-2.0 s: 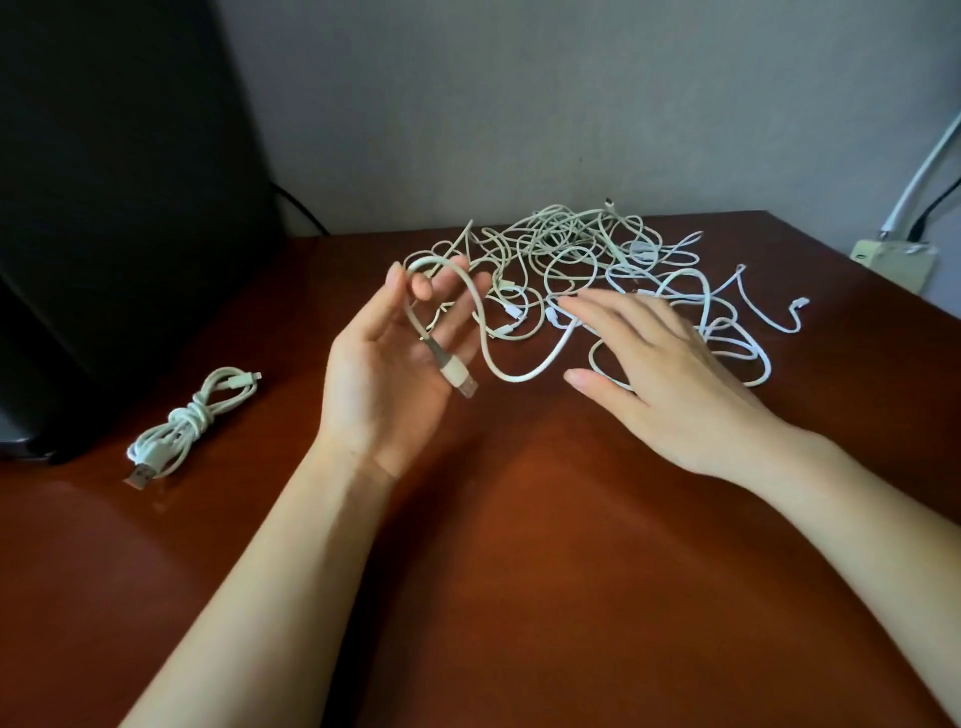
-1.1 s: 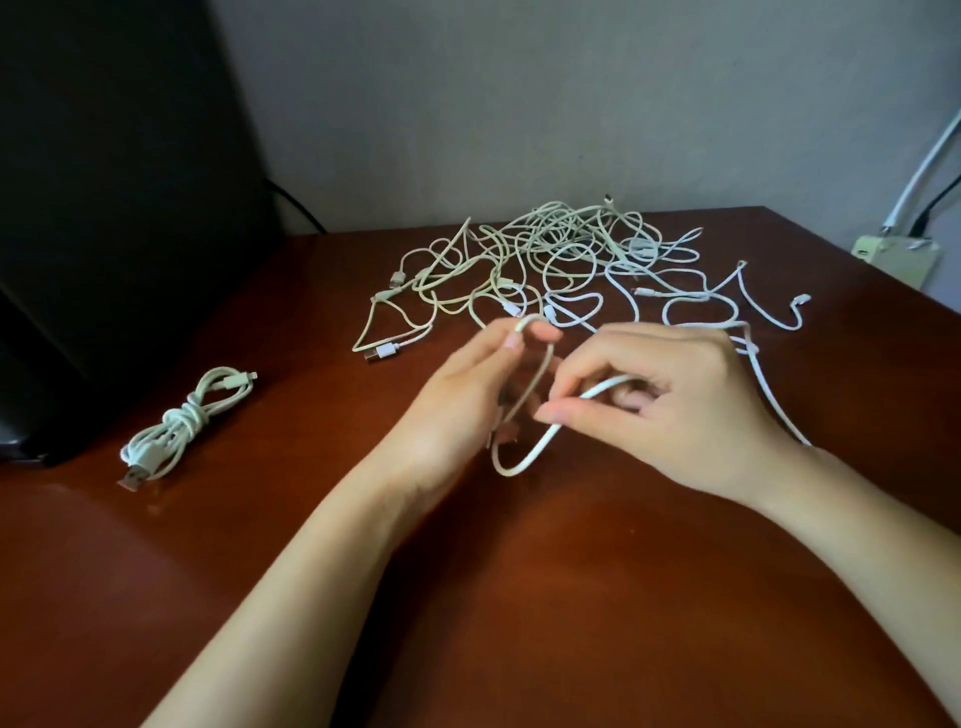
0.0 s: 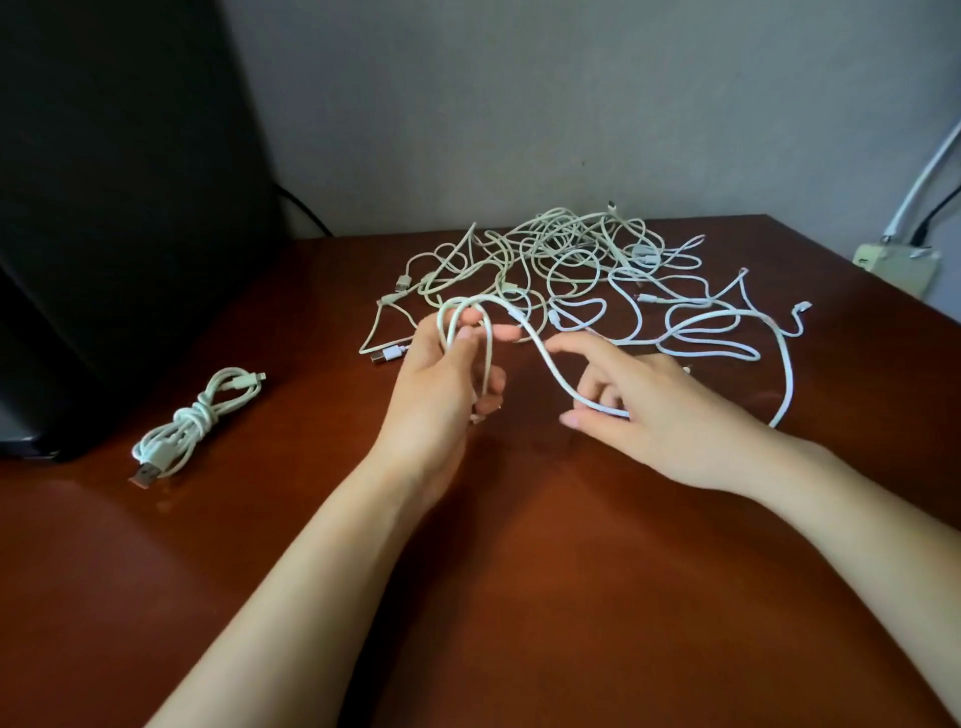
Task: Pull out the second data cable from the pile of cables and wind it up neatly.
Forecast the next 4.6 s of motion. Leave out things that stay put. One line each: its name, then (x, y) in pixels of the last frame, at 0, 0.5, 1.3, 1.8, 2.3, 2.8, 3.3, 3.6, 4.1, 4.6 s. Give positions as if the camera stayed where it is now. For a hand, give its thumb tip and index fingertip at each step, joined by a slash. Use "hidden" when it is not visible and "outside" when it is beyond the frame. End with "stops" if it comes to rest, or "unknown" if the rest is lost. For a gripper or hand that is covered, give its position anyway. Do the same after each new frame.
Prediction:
thick white USB cable: (503, 323) (510, 344) (393, 337) (390, 325) (546, 402) (534, 374) (544, 383) (550, 388) (551, 385) (419, 313)
left hand: (470, 329)/(486, 319) (516, 341)/(555, 343) (390, 308)/(400, 279) (392, 294)/(420, 293) (556, 325)/(601, 419) (530, 462)/(592, 388) (572, 365)/(606, 383) (573, 347)/(606, 394) (598, 417)/(598, 436) (455, 293)/(463, 293)
right hand: (553, 414)/(530, 344) (553, 404)/(517, 364) (572, 409)/(582, 406) (543, 406)/(537, 411) (583, 328)/(577, 336) (607, 313)/(597, 320) (601, 322)/(604, 336) (595, 338)/(616, 366) (573, 350)/(594, 385) (568, 374)/(563, 387)

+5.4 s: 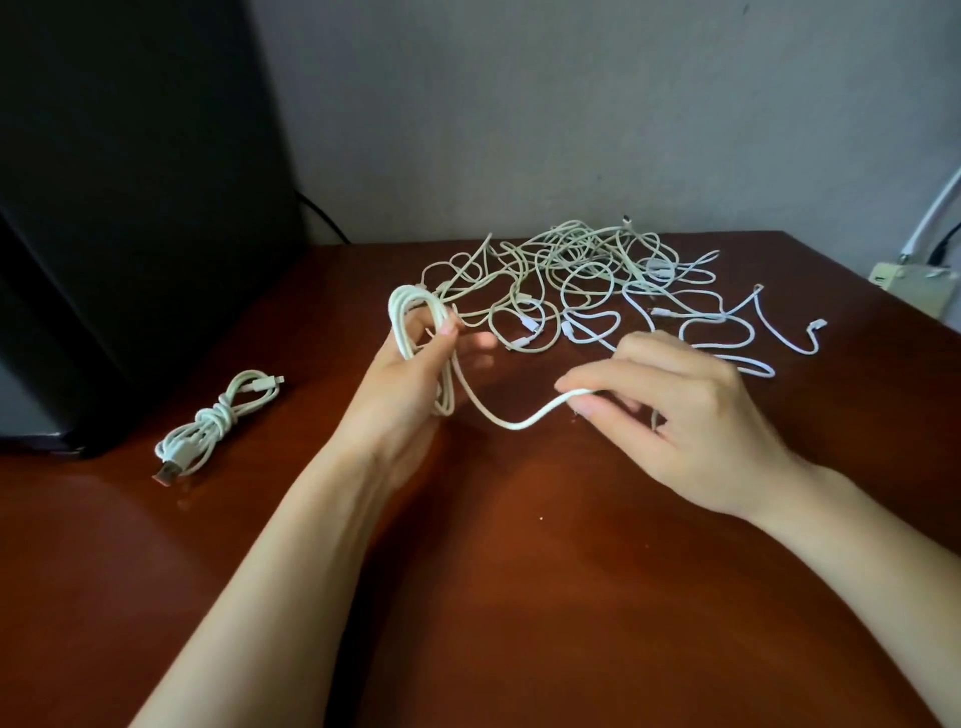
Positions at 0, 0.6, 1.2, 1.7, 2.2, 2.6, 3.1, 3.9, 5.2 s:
thick white USB cable: (428, 338) (532, 388) (565, 401) (495, 343) (467, 337) (482, 335) (463, 346) (582, 452) (612, 379)
left hand: (458, 316)/(467, 319) (563, 357)/(582, 392) (582, 491)/(624, 426) (514, 321)/(562, 328) (447, 289)/(523, 305) (461, 296)/(543, 315) (469, 308)/(531, 316) (624, 464)/(638, 464) (619, 453)/(623, 411)
right hand: (576, 383)/(564, 376) (572, 383)/(573, 379) (585, 365)/(587, 347) (581, 377)/(576, 322) (542, 448)/(515, 385) (559, 401)/(531, 371) (547, 432)/(513, 413) (564, 386)/(547, 390) (623, 311)/(625, 334)

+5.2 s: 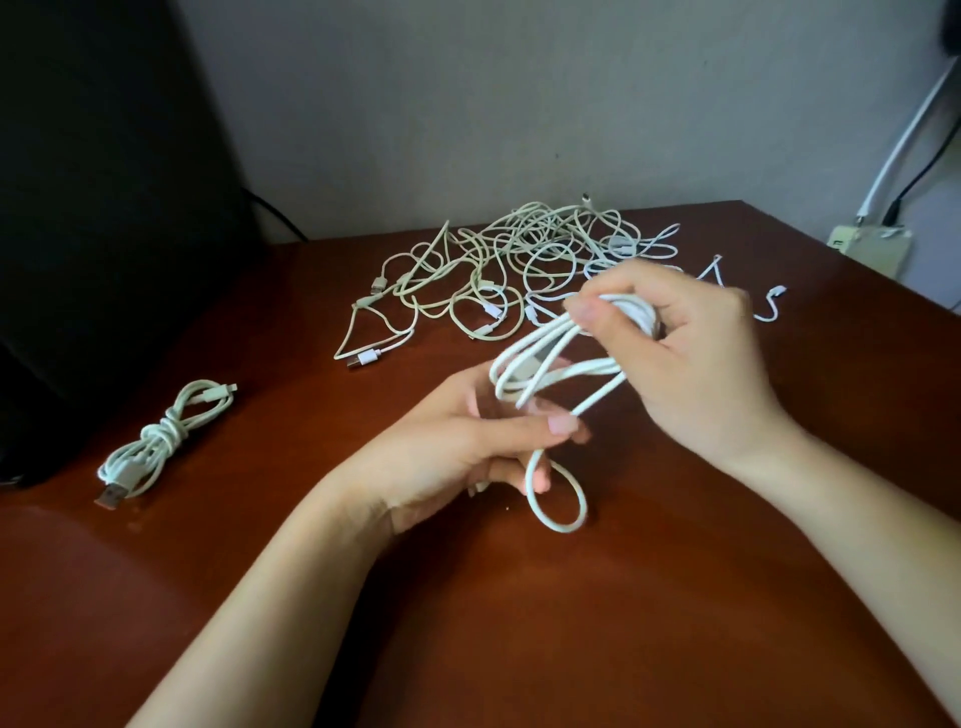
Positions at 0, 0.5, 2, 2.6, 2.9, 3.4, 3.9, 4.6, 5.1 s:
thick white USB cable: (563, 360) (596, 292) (562, 316) (521, 429) (525, 418) (546, 379) (551, 341) (553, 327) (548, 312)
left hand: (574, 435)/(580, 392) (512, 358)/(506, 401) (533, 390)/(547, 418) (485, 384)/(491, 392) (505, 365)/(503, 382) (519, 365)/(557, 358) (533, 376)/(553, 371) (554, 397)/(567, 400) (519, 393)/(512, 423)
right hand: (567, 290)/(571, 313) (648, 218)/(625, 254) (592, 274)/(598, 310) (510, 394)/(544, 418) (507, 384)/(540, 414) (549, 341)/(552, 346) (569, 314)/(561, 323) (579, 303)/(573, 309) (585, 293)/(581, 298)

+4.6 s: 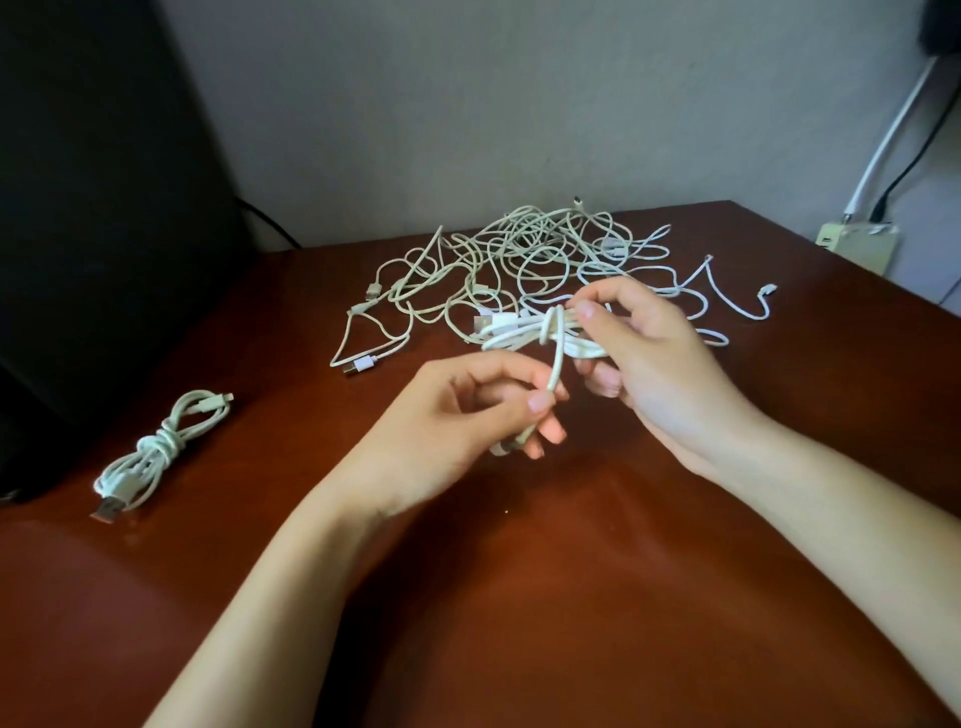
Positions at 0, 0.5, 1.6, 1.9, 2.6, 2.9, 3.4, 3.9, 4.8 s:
thick white USB cable: (548, 330) (543, 315) (509, 412) (516, 407) (516, 385) (513, 398) (511, 387) (535, 405) (526, 411)
left hand: (551, 399)/(564, 402) (516, 396)/(510, 426) (510, 382)/(509, 352) (515, 396)/(536, 374) (552, 411)/(525, 367) (524, 358)/(516, 373) (560, 397)/(528, 379) (535, 417)/(543, 379) (531, 357)/(514, 372)
right hand: (573, 306)/(567, 311) (579, 296)/(575, 301) (518, 376)/(526, 387) (527, 361)/(533, 377) (526, 361)/(533, 366) (519, 363)/(530, 365) (522, 358)/(535, 358) (537, 364)/(549, 367) (530, 350)/(529, 380)

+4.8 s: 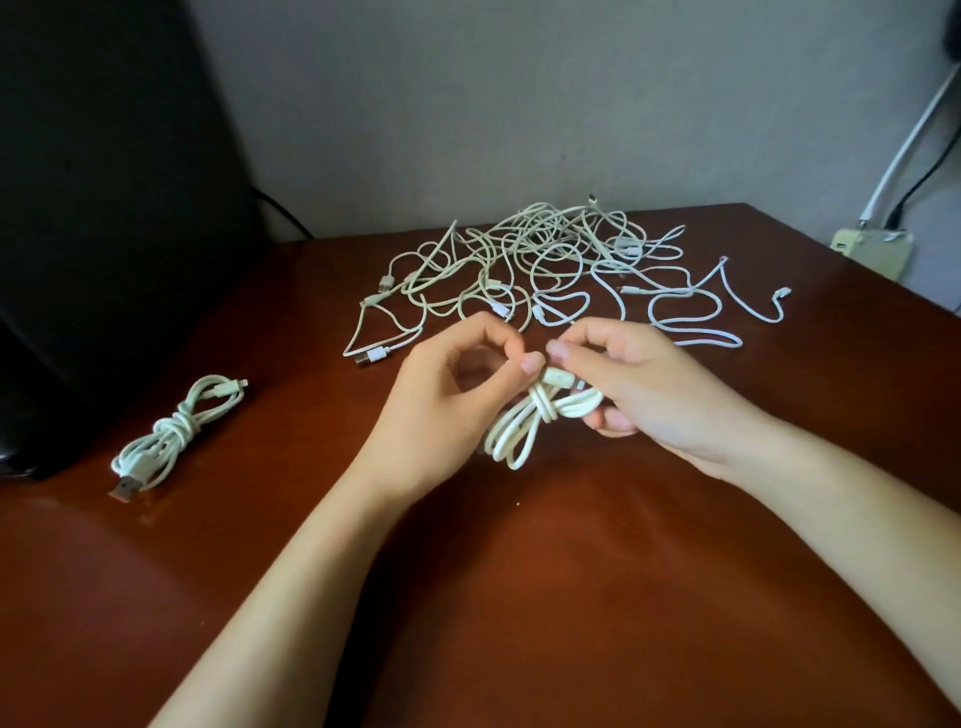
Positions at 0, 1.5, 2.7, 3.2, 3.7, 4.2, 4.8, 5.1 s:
thick white USB cable: (541, 405) (524, 337) (533, 360) (540, 357) (544, 366) (542, 363) (531, 335) (537, 342)
left hand: (550, 351)/(531, 366) (547, 350)/(526, 294) (559, 359)/(535, 346) (536, 344)/(541, 375) (568, 394)/(563, 351) (543, 385)/(516, 377) (527, 335)/(540, 391) (551, 356)/(544, 398)
right hand: (545, 345)/(544, 375) (553, 335)/(543, 310) (546, 376)/(537, 335) (544, 368)/(528, 350) (564, 344)/(554, 348) (551, 359)/(545, 358) (554, 351)/(531, 349) (548, 353)/(531, 352)

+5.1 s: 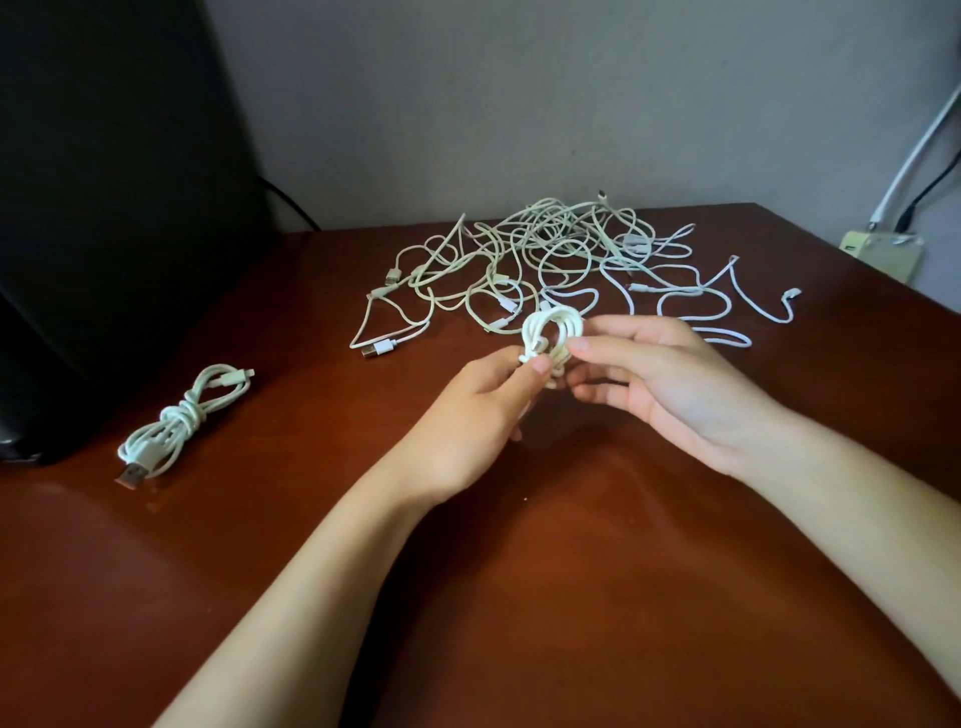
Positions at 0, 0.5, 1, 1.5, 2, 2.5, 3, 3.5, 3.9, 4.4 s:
thick white USB cable: (548, 338) (551, 346) (552, 347) (567, 355) (564, 349) (568, 349) (554, 347) (545, 355) (480, 370) (302, 386)
left hand: (562, 352)/(553, 394) (549, 362)/(560, 376) (573, 373)/(577, 360) (570, 381)/(581, 357) (573, 370)/(584, 360) (556, 361)/(568, 351) (521, 335)/(543, 341) (544, 364)/(540, 353) (464, 396)/(471, 369) (202, 444)/(217, 353)
right hand: (559, 349)/(541, 348) (567, 347)/(553, 316) (580, 354)/(544, 314) (556, 392)/(581, 334) (578, 325)/(579, 295) (578, 317)/(564, 319) (582, 320)/(564, 319) (572, 329)/(562, 318) (503, 355)/(492, 340) (339, 367)/(314, 345)

